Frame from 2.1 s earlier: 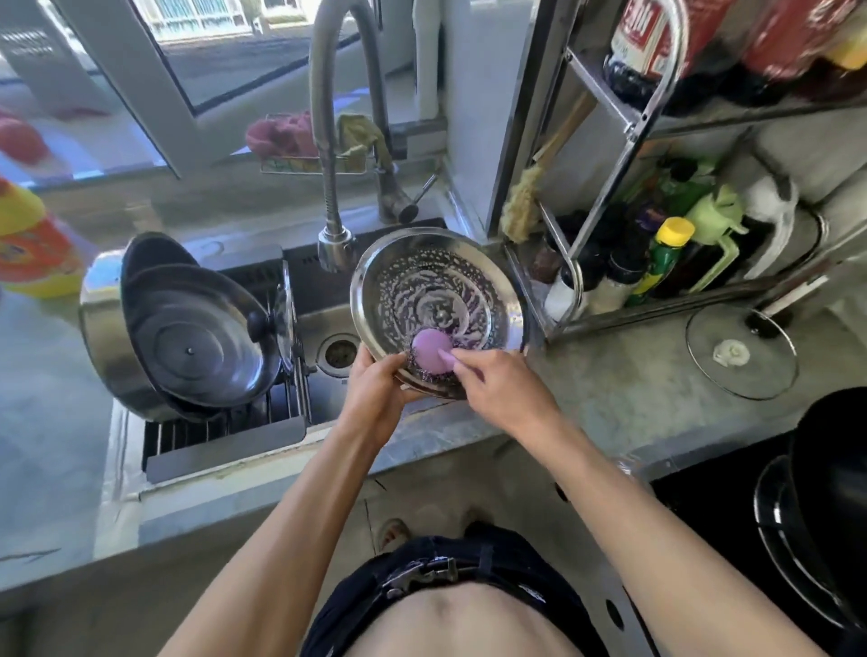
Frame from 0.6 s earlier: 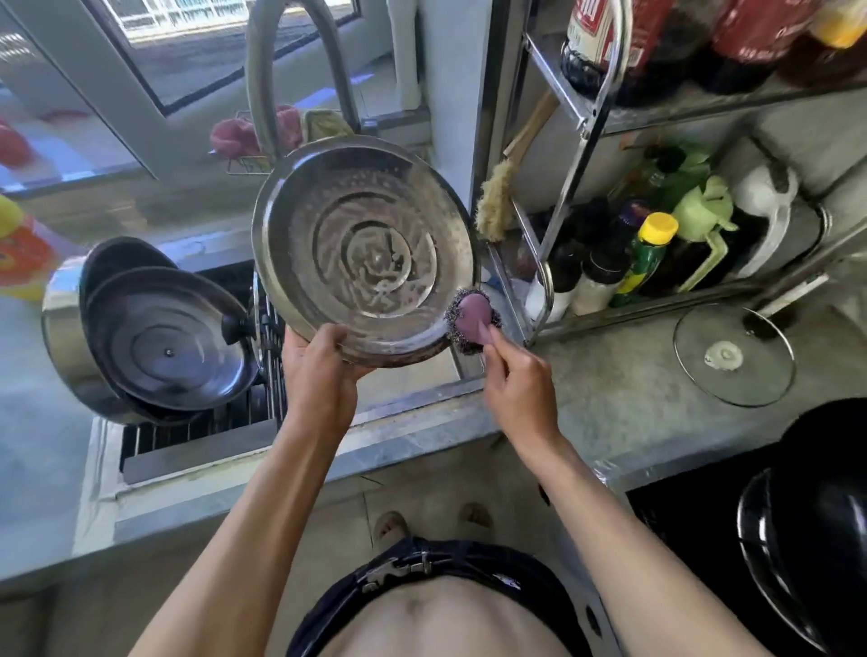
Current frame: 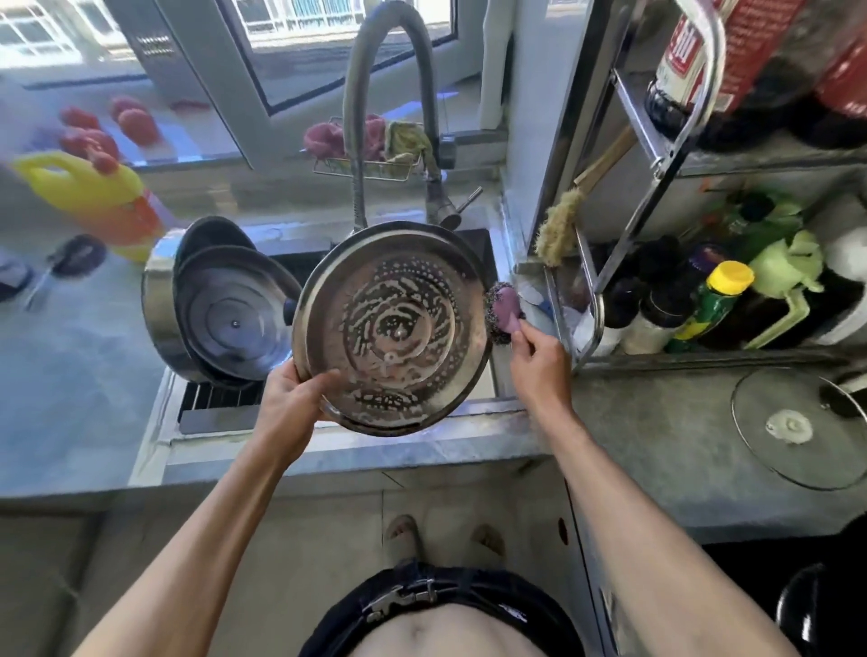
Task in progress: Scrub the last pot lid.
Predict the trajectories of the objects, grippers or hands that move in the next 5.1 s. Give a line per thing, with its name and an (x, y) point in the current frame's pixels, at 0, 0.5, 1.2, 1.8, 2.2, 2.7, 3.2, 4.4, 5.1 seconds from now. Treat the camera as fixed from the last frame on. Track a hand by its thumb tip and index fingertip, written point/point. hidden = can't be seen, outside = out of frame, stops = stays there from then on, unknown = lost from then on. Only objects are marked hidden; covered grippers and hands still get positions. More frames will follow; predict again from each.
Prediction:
stainless steel pot lid with black knob: (393, 328) (402, 333) (393, 331) (422, 276) (435, 284) (398, 291) (398, 272) (435, 339) (405, 352)
steel wool scrubber with purple handle: (507, 312) (447, 243) (375, 244) (471, 308) (523, 311) (524, 311) (476, 346) (521, 364) (515, 395)
left hand: (337, 381)/(343, 364) (347, 361)/(360, 354) (351, 346)/(360, 346) (403, 350)/(385, 310) (413, 361)/(418, 346) (361, 358)/(362, 332) (405, 355)/(392, 330) (377, 396)/(412, 342) (321, 362)/(336, 361)
right hand: (517, 325)/(504, 328) (460, 259)/(450, 243) (403, 255)/(391, 243) (462, 347)/(480, 304) (491, 349)/(518, 305) (530, 347)/(546, 311) (502, 373)/(498, 339) (523, 303)/(496, 321) (500, 398)/(500, 390)

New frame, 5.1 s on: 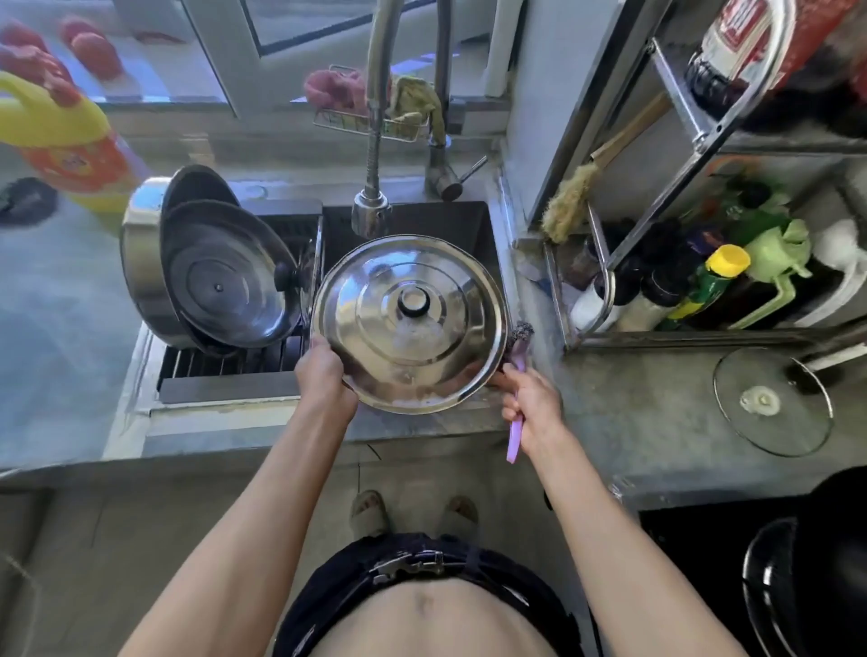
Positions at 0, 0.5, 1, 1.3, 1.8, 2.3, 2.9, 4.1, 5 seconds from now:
stainless steel pot lid with black knob: (410, 322) (401, 312) (402, 303) (414, 312) (412, 308) (399, 312) (410, 364) (410, 377) (410, 377)
steel wool scrubber with purple handle: (519, 368) (416, 357) (458, 347) (429, 373) (451, 357) (479, 347) (485, 358) (441, 343) (424, 316)
left hand: (323, 330)/(338, 330) (349, 307)/(367, 318) (342, 317)/(374, 311) (347, 326)/(376, 321) (334, 325)/(366, 321) (314, 301)/(342, 306) (347, 336)/(363, 349) (424, 397)/(411, 349) (424, 395)/(413, 351)
right hand: (504, 371)/(504, 363) (441, 386)/(420, 353) (477, 376)/(459, 344) (461, 403)/(438, 367) (479, 395)/(456, 353) (493, 374)/(479, 346) (503, 375)/(489, 358) (472, 358)/(464, 354) (459, 323)/(443, 320)

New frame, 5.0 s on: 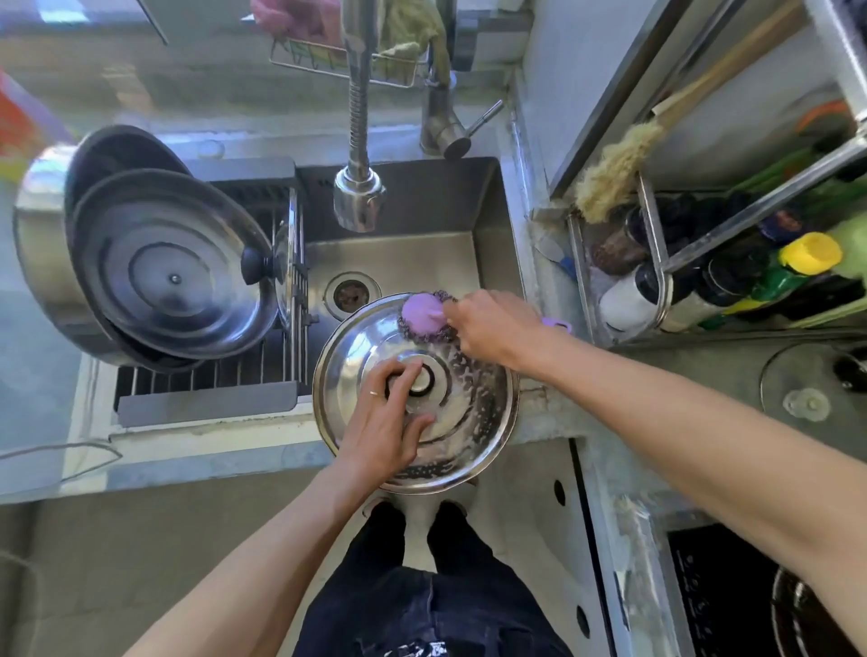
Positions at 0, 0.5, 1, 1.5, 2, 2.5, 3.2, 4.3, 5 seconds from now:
stainless steel pot lid with black knob: (415, 392) (416, 396) (416, 400) (414, 395) (412, 410) (412, 412) stops
steel wool scrubber with purple handle: (428, 316) (404, 312) (458, 326) (502, 304) (469, 375) (489, 364) (424, 351) (471, 354) (492, 412)
left hand: (431, 413)/(416, 360) (428, 413)/(417, 365) (431, 389)/(417, 362) (420, 401)/(444, 375) (417, 414)/(442, 396) (415, 433)/(440, 408) (431, 432)/(432, 401) (414, 444)/(439, 413) (426, 421)/(413, 405)
right hand: (471, 326)/(452, 319) (438, 319)/(427, 319) (488, 333)/(477, 337) (522, 321)/(507, 322) (503, 393)/(493, 374) (516, 388)/(500, 366) (463, 352)/(454, 356) (506, 366)/(498, 372) (518, 431)/(505, 422)

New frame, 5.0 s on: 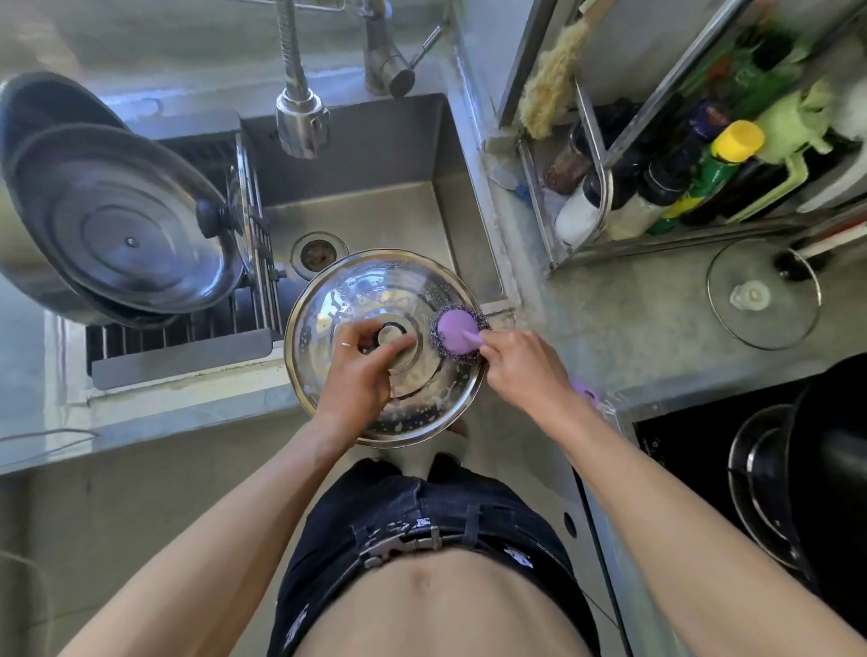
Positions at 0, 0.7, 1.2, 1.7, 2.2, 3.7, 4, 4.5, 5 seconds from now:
stainless steel pot lid with black knob: (385, 347) (388, 343) (392, 347) (390, 332) (390, 265) (427, 158) (471, 199) (455, 290) (431, 297)
steel wool scrubber with purple handle: (462, 333) (475, 335) (452, 319) (472, 290) (439, 101) (452, 275) (450, 254) (435, 197) (448, 171)
left hand: (400, 349)/(386, 334) (387, 353)/(400, 321) (382, 331)/(385, 303) (349, 242)/(340, 271) (318, 154)/(326, 190) (350, 138)/(379, 173) (406, 173)/(441, 209) (428, 301)/(442, 265) (407, 294)/(411, 258)
right hand: (487, 346)/(476, 342) (503, 362)/(486, 340) (464, 338)/(456, 325) (488, 308)/(471, 294) (464, 115)/(463, 151) (466, 302)/(454, 275) (483, 280)/(458, 253) (469, 213)/(461, 222) (478, 199)/(460, 187)

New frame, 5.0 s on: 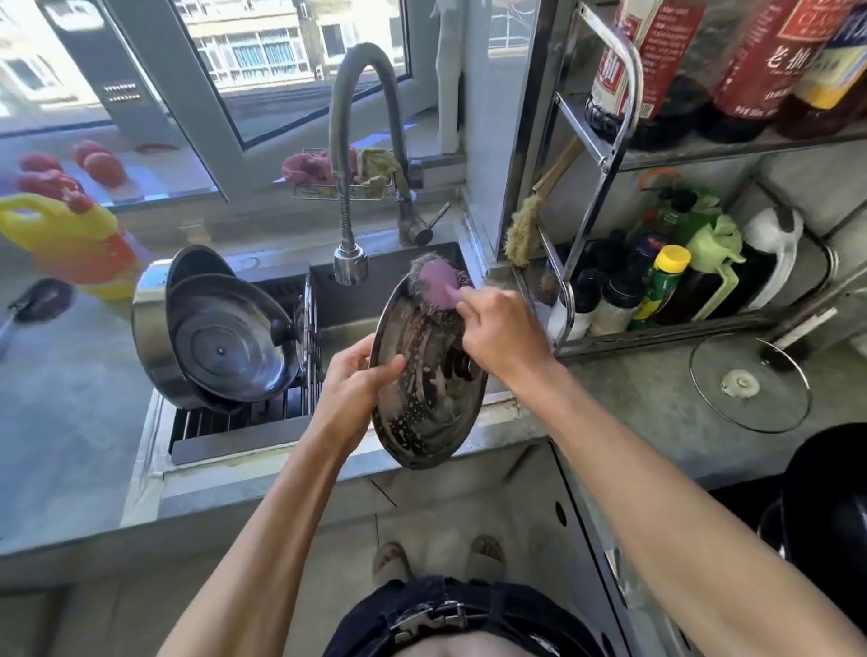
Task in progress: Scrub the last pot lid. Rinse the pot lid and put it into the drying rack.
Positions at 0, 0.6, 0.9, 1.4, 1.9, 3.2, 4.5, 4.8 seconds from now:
stainless steel pot lid with black knob: (428, 368) (404, 285) (423, 319) (392, 298) (399, 324) (434, 319) (397, 314) (393, 313)
steel wool scrubber with purple handle: (439, 284) (437, 349) (467, 254) (444, 324) (442, 291) (473, 360) (491, 274) (490, 276)
left hand: (410, 366)/(414, 340) (369, 289)/(385, 284) (383, 316)/(400, 311) (354, 301)/(368, 293) (365, 317)/(383, 312) (381, 368)/(389, 335) (369, 337)/(368, 330) (363, 339)/(362, 333)
right hand: (459, 301)/(449, 295) (447, 384)/(433, 371) (475, 284)/(468, 289) (459, 358)/(464, 387) (471, 344)/(459, 343) (482, 347)/(492, 349) (500, 333)/(502, 327) (498, 331)/(502, 318)

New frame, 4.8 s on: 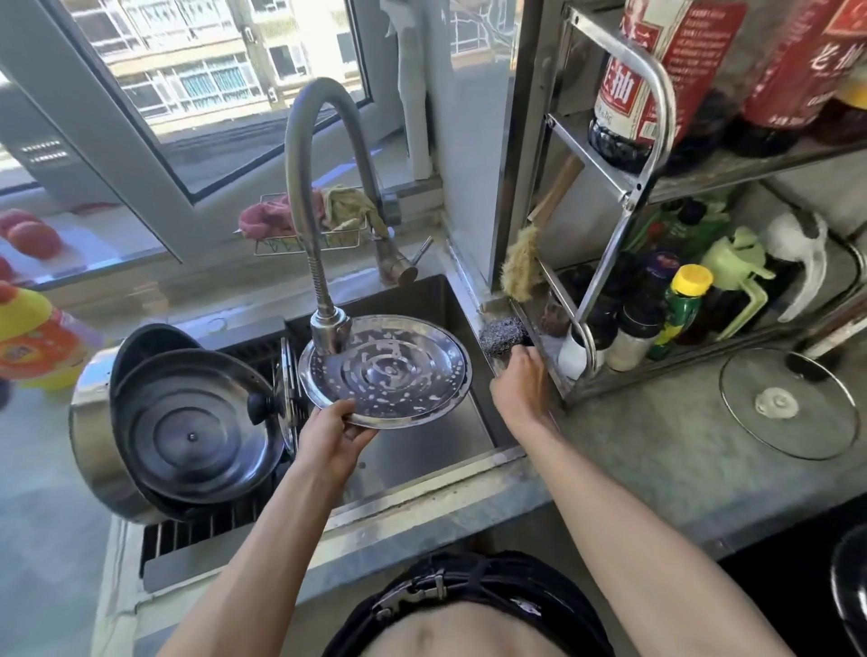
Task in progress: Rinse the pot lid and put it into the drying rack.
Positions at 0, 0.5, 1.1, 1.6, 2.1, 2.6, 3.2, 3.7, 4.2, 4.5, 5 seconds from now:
stainless steel pot lid with black knob: (386, 370) (373, 346) (374, 353) (398, 382) (378, 363) (373, 387) (406, 379) (387, 396) (389, 405) (389, 401) (387, 393)
steel wool scrubber with purple handle: (505, 343) (490, 311) stops
left hand: (356, 407)/(354, 397) (331, 381)/(335, 365) (328, 388)/(331, 367) (356, 430)/(364, 417) (339, 407)/(343, 390) (356, 443)/(337, 414) (353, 409)/(349, 406) (345, 400)/(357, 388) (363, 444)/(364, 422) (362, 446)/(360, 423) (342, 418)/(345, 402)
right hand: (506, 376)/(509, 359) (421, 295)/(424, 297) (419, 271)/(421, 286) (455, 322)/(453, 303) (445, 340)/(444, 326) (435, 402)/(431, 393) (450, 372)/(451, 360) (412, 343)/(424, 355) (389, 360)/(413, 366) (393, 372)/(410, 387) (405, 399)/(391, 382)

